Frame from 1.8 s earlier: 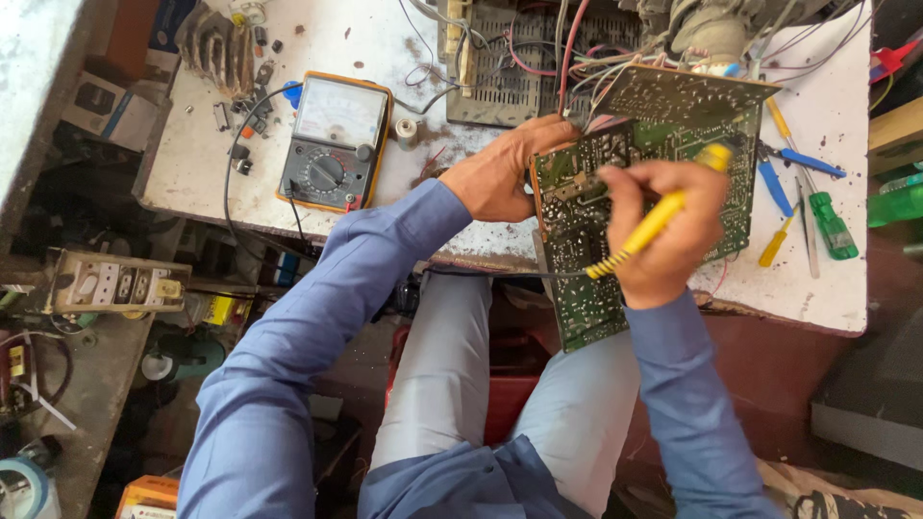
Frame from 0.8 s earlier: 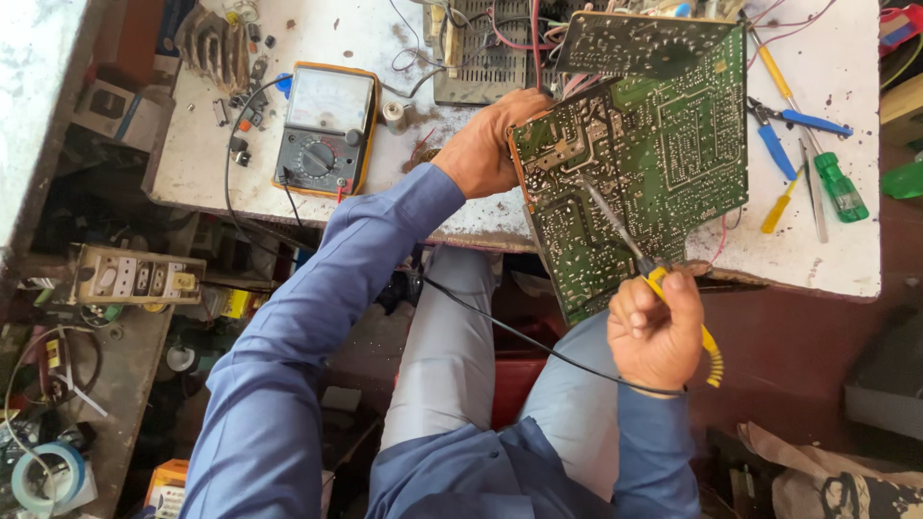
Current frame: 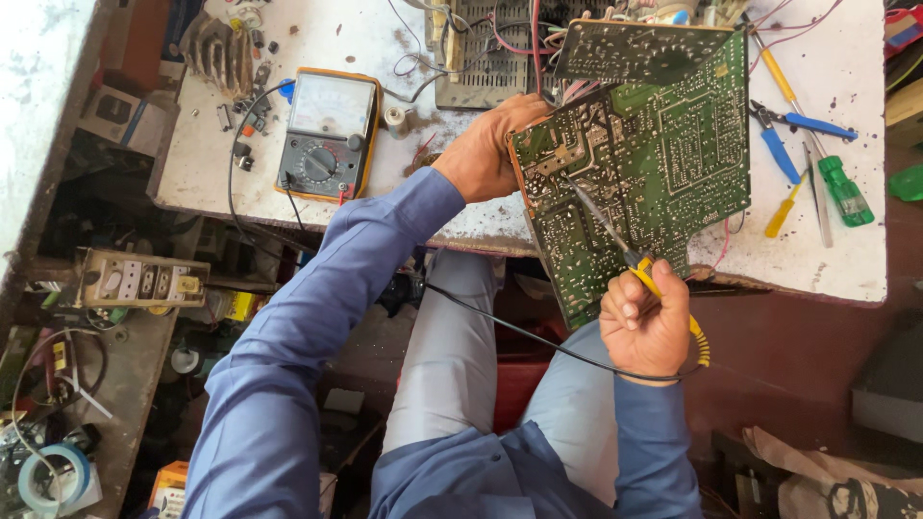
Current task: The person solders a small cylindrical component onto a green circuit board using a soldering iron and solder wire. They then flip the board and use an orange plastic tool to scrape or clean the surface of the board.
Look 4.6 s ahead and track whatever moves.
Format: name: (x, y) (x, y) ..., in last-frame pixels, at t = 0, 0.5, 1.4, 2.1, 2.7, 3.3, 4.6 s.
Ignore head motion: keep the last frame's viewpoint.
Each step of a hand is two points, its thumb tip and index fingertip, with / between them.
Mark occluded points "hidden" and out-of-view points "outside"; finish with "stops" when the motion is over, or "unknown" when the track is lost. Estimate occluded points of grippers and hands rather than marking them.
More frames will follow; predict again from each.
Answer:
yellow soldering iron: (640, 264) (665, 242) (649, 261) (645, 267) (644, 270) (644, 275) (628, 277)
right hand: (668, 265)/(651, 286) (687, 239)/(680, 245) (671, 256)/(664, 264) (669, 266)/(651, 277) (666, 269)/(657, 281) (665, 277)/(655, 286) (656, 274)/(636, 291)

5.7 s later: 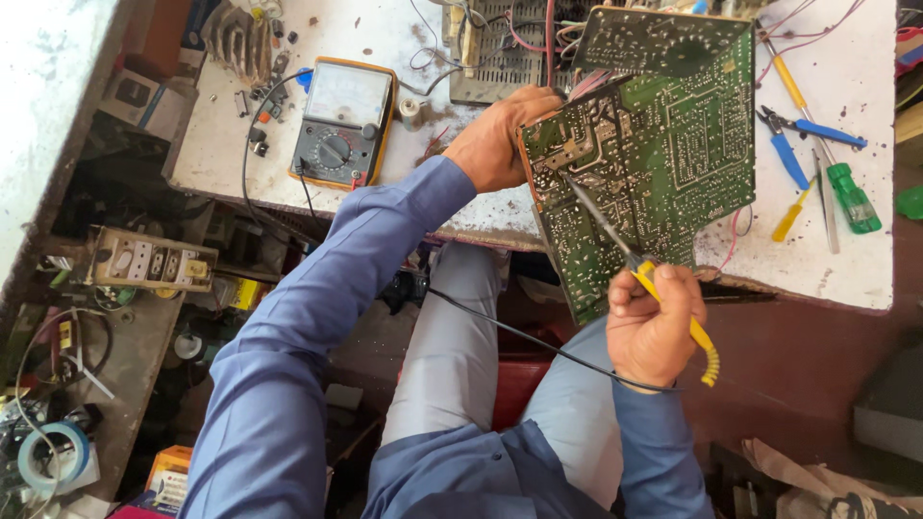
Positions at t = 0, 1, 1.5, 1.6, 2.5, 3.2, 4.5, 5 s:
yellow soldering iron: (640, 267) (653, 243) (673, 210) (675, 207) (659, 239) (634, 269) (645, 237) (644, 236)
left hand: (552, 158)/(559, 127) (550, 157)/(562, 120) (555, 159)/(569, 119) (555, 160)/(569, 120) (557, 164)/(564, 126) (557, 157)/(566, 118) stops
right hand: (670, 274)/(654, 277) (682, 239)/(672, 245) (694, 202)/(689, 208) (695, 198)/(692, 201) (679, 237)/(673, 243) (658, 267)/(648, 264) (675, 236)/(657, 239) (674, 236)/(657, 241)

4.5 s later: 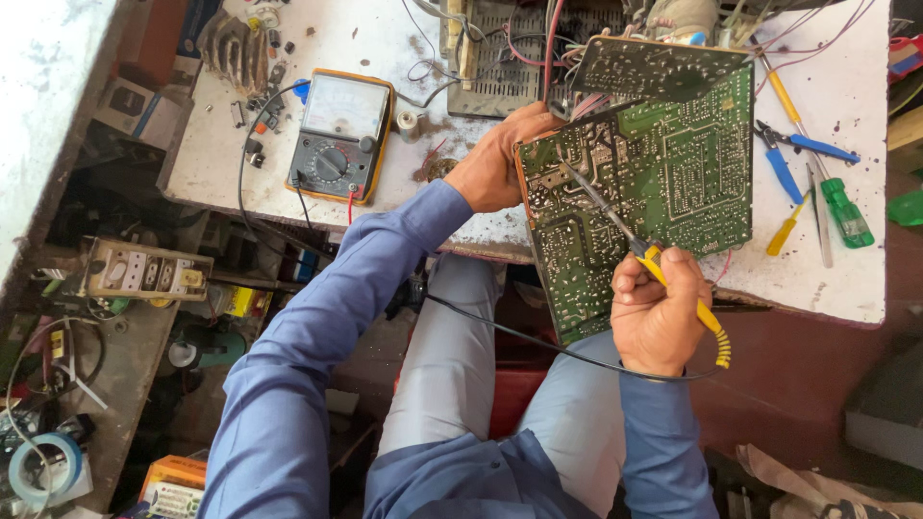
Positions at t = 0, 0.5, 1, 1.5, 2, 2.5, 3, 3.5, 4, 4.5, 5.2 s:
yellow soldering iron: (646, 255) (644, 254) (633, 264) (637, 267) (629, 266) (618, 268) (605, 275) (608, 273) (635, 279) (631, 283) (624, 274)
left hand: (555, 176)/(570, 127) (556, 177)/(571, 133) (559, 175)/(571, 132) (555, 175)/(568, 134) (553, 175)/(564, 147) (559, 174)/(566, 138) (558, 177)/(567, 134) (552, 179)/(563, 142) (558, 181)/(568, 146) (550, 177)/(560, 149) (544, 176)/(555, 149)
right hand: (676, 255)/(658, 257) (675, 255)/(657, 259) (658, 264)/(645, 271) (667, 268)/(651, 275) (656, 266)/(643, 270) (641, 268)/(630, 275) (622, 275)/(615, 278) (624, 276)/(619, 280) (658, 286)/(650, 287) (656, 283)/(645, 290) (651, 274)/(639, 282)

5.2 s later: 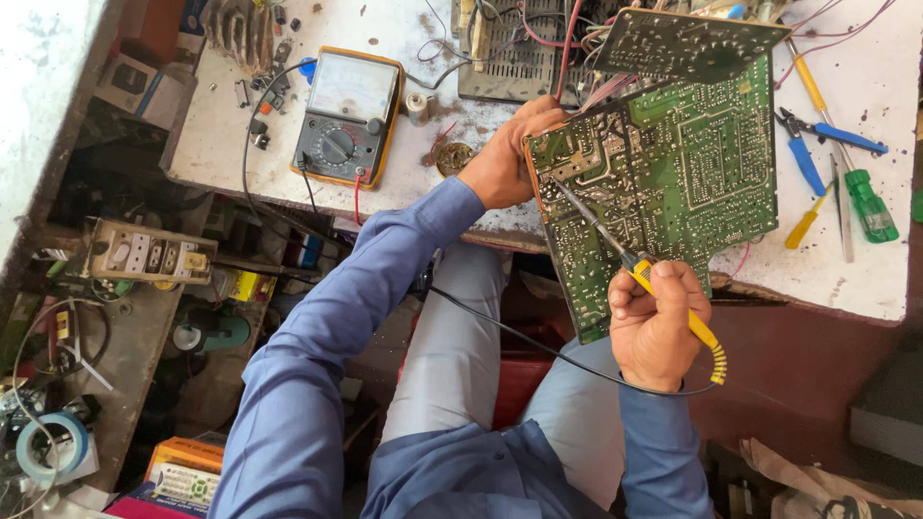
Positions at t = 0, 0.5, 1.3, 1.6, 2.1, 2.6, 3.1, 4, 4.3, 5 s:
yellow soldering iron: (639, 267) (640, 267) (642, 270) (635, 271) (647, 285) (654, 282) (656, 283) (652, 257) (648, 255) (634, 259)
left hand: (557, 164)/(570, 137) (564, 167)/(572, 140) (571, 170)/(573, 135) (570, 172)/(574, 136) (562, 173)/(574, 133) (562, 172)/(573, 130) (563, 172)/(574, 134) (565, 173)/(573, 127) (562, 173)/(574, 119) (555, 185)/(575, 124)
right hand: (666, 268)/(654, 275) (668, 266)/(655, 271) (663, 270)/(652, 277) (658, 272)/(645, 280) (674, 289)/(663, 290) (682, 285)/(669, 291) (685, 286)/(673, 289) (679, 261)/(670, 264) (674, 255)/(662, 263) (656, 263)/(645, 270)

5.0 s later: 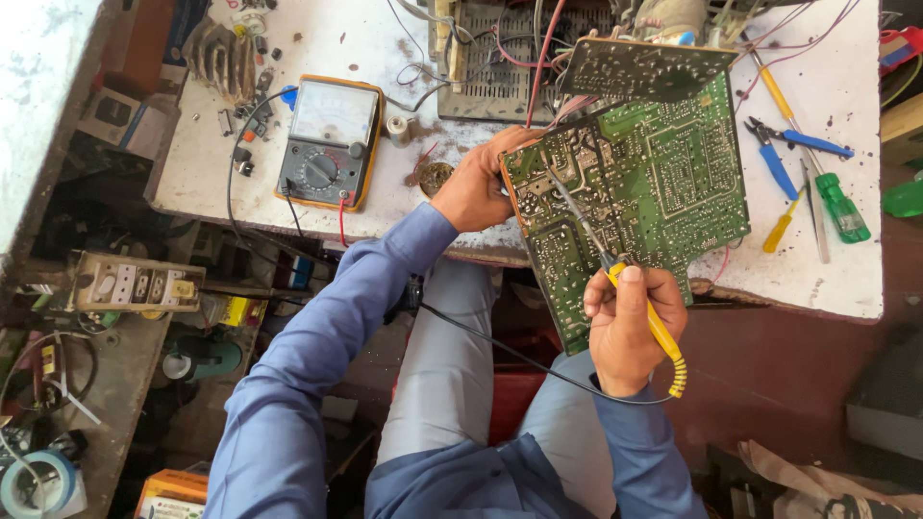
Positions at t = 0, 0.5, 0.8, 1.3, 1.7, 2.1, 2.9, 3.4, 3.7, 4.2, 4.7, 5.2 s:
yellow soldering iron: (614, 271) (637, 282) (623, 294) (638, 294) (630, 292) (627, 293) (612, 278) stops
right hand: (635, 275)/(625, 281) (662, 286)/(652, 289) (648, 293)/(637, 298) (662, 292)/(652, 296) (656, 294)/(646, 298) (653, 294)/(643, 297) (637, 278)/(625, 286) (634, 274)/(627, 280) (637, 271)/(633, 280) (636, 267)/(632, 273) (637, 268)/(631, 277) (635, 271)/(632, 282)

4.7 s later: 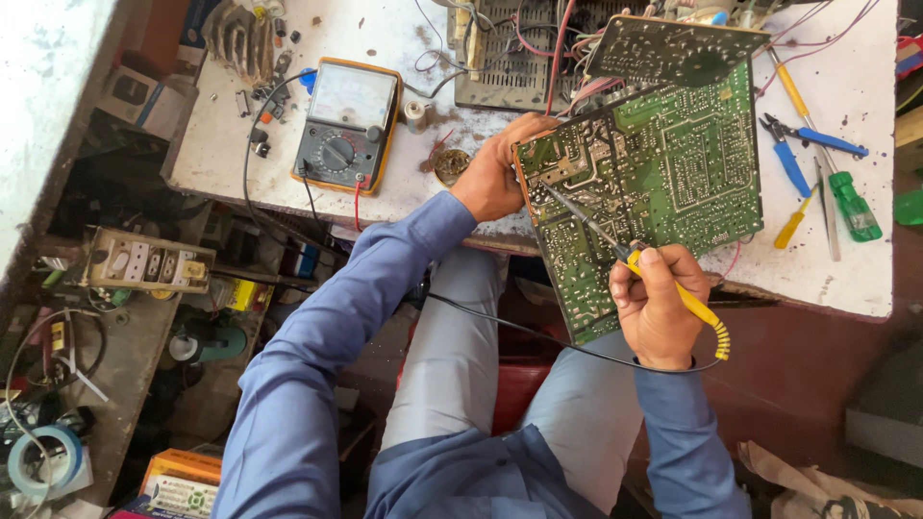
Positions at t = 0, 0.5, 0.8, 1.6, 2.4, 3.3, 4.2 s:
yellow soldering iron: (632, 258) (630, 261) (621, 269) (626, 277) (607, 283) (652, 282) (634, 278)
right hand: (651, 255)/(645, 264) (649, 258)/(645, 269) (639, 268)/(634, 267) (642, 279)/(640, 267) (599, 282)/(612, 264) (675, 282)/(665, 288) (654, 277)/(646, 285)

